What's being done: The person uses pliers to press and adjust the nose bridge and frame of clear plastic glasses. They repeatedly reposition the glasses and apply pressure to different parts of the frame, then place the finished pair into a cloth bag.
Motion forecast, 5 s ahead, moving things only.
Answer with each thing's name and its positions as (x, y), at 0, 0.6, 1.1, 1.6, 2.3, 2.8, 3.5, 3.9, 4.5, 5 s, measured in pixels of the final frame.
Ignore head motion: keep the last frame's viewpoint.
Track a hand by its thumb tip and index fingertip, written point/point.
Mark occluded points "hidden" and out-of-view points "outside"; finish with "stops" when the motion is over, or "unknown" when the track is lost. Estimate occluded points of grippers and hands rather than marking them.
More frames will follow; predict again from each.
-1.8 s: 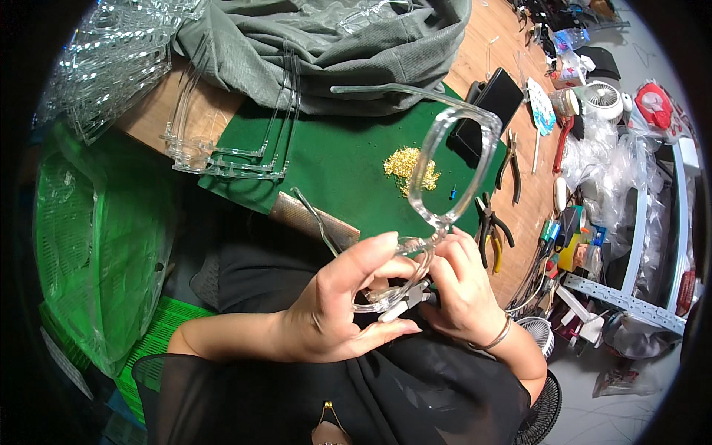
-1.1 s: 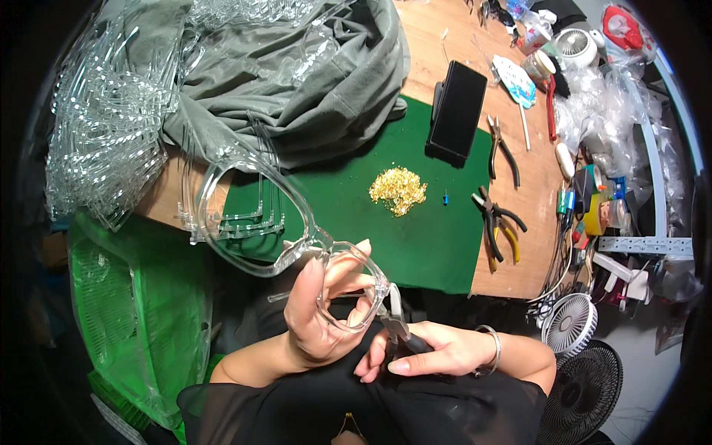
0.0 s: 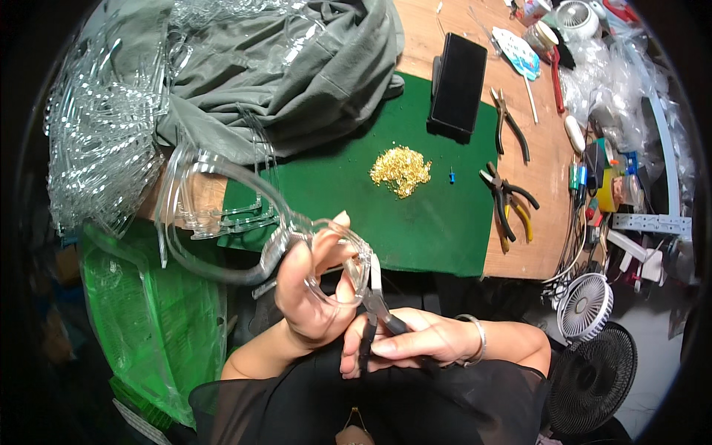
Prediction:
clear plastic glasses frame: (303, 231) (337, 181) (339, 200) (333, 196) (364, 197) (379, 208) (387, 211) (388, 226) (421, 254) (439, 280)
black-handled pliers with white padded jaws: (377, 311) (396, 230) (407, 201) (406, 204) (451, 291) (456, 310) (455, 310) (438, 291) (436, 300) (431, 294)
left hand: (362, 269)/(293, 243) (369, 293)/(289, 185) (349, 281)/(281, 196) (371, 294)/(283, 199) (393, 295)/(324, 207) (395, 308)/(337, 219) (396, 314)/(340, 220) (415, 337)/(332, 228) (416, 325)/(379, 266) (403, 308)/(411, 291)
right hand: (371, 340)/(351, 351) (406, 237)/(402, 191) (414, 214)/(413, 201) (408, 217)/(411, 206) (395, 277)/(403, 277) (392, 304)/(402, 292) (399, 319)/(403, 295) (440, 295)/(425, 270) (442, 296)/(424, 272) (436, 282)/(432, 268)

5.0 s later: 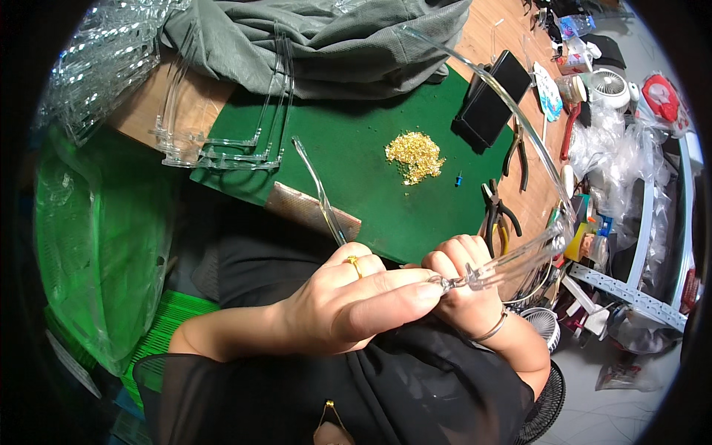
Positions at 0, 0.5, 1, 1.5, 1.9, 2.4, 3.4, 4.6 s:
clear plastic glasses frame: (458, 283) (440, 236) (392, 129) (385, 124) (365, 142) (361, 297) (381, 315) (363, 310)
black-handled pliers with white padded jaws: (423, 290) (421, 284) (447, 238) (442, 223) (434, 240) (410, 192) (470, 301) (443, 273)
left hand: (407, 302)/(433, 288) (408, 317)/(399, 231) (359, 307)/(316, 114) (279, 157)/(349, 118) (367, 282)/(316, 125) (342, 311)/(340, 268) (396, 315)/(410, 258) (380, 313)/(392, 262)
right hand: (424, 278)/(428, 264) (420, 284)/(419, 247) (415, 256)/(423, 227) (414, 240)/(419, 213) (412, 240)/(421, 236) (413, 205)/(414, 189) (413, 260)/(429, 257) (420, 300)/(409, 284)

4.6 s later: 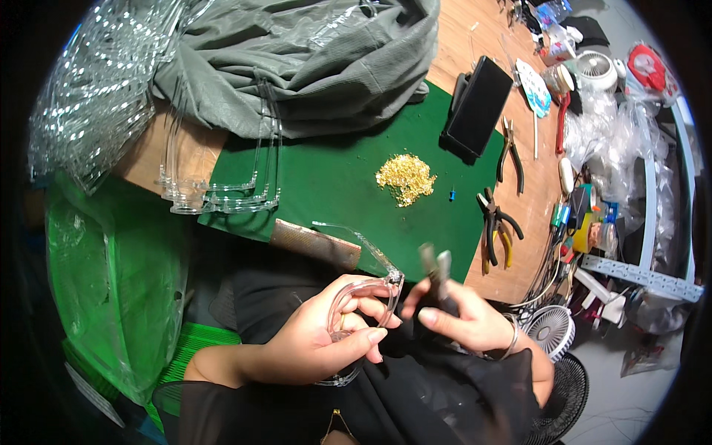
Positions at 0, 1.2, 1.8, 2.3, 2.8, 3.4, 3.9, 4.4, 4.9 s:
clear plastic glasses frame: (363, 332) (363, 331) (354, 346) (343, 328) (365, 325) (383, 335) (386, 332) (382, 336) (379, 341)
black-handled pliers with white padded jaws: (439, 289) (426, 303) (419, 269) (408, 210) (451, 221) (474, 325) (475, 324) (471, 331) (475, 326)
left hand: (379, 333)/(387, 285) (381, 324)/(384, 278) (374, 335)/(385, 277) (355, 326)/(359, 266) (380, 323)/(389, 276) (396, 349)/(409, 295) (398, 347)/(407, 298) unknown
right hand: (419, 317)/(409, 302) (408, 329)/(412, 323) (409, 285)/(418, 271) (411, 225)/(413, 213) (426, 238)/(426, 232) (407, 305)/(420, 293) (403, 306)/(422, 296) (405, 311)/(422, 297) (407, 316)/(424, 296)

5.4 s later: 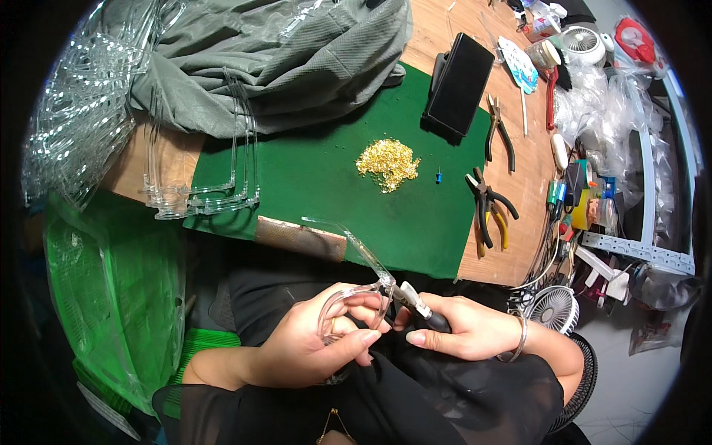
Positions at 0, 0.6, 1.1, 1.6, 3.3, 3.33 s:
clear plastic glasses frame: (352, 332) (354, 325) (323, 337) (312, 346) (331, 211) (321, 222)
black-handled pliers with white padded jaws: (425, 313) (419, 307) (428, 268) (433, 220) (418, 199) (416, 198)
left hand: (370, 336)/(376, 301) (372, 331)/(377, 296) (347, 337)/(360, 280) (324, 329)/(360, 265) (369, 301)/(362, 244) (365, 306)/(357, 250)
right hand: (409, 340)/(402, 321) (399, 330)/(413, 324) (413, 298)/(408, 282) (406, 236)/(407, 229) (409, 206)/(425, 190) (409, 207)/(427, 190)

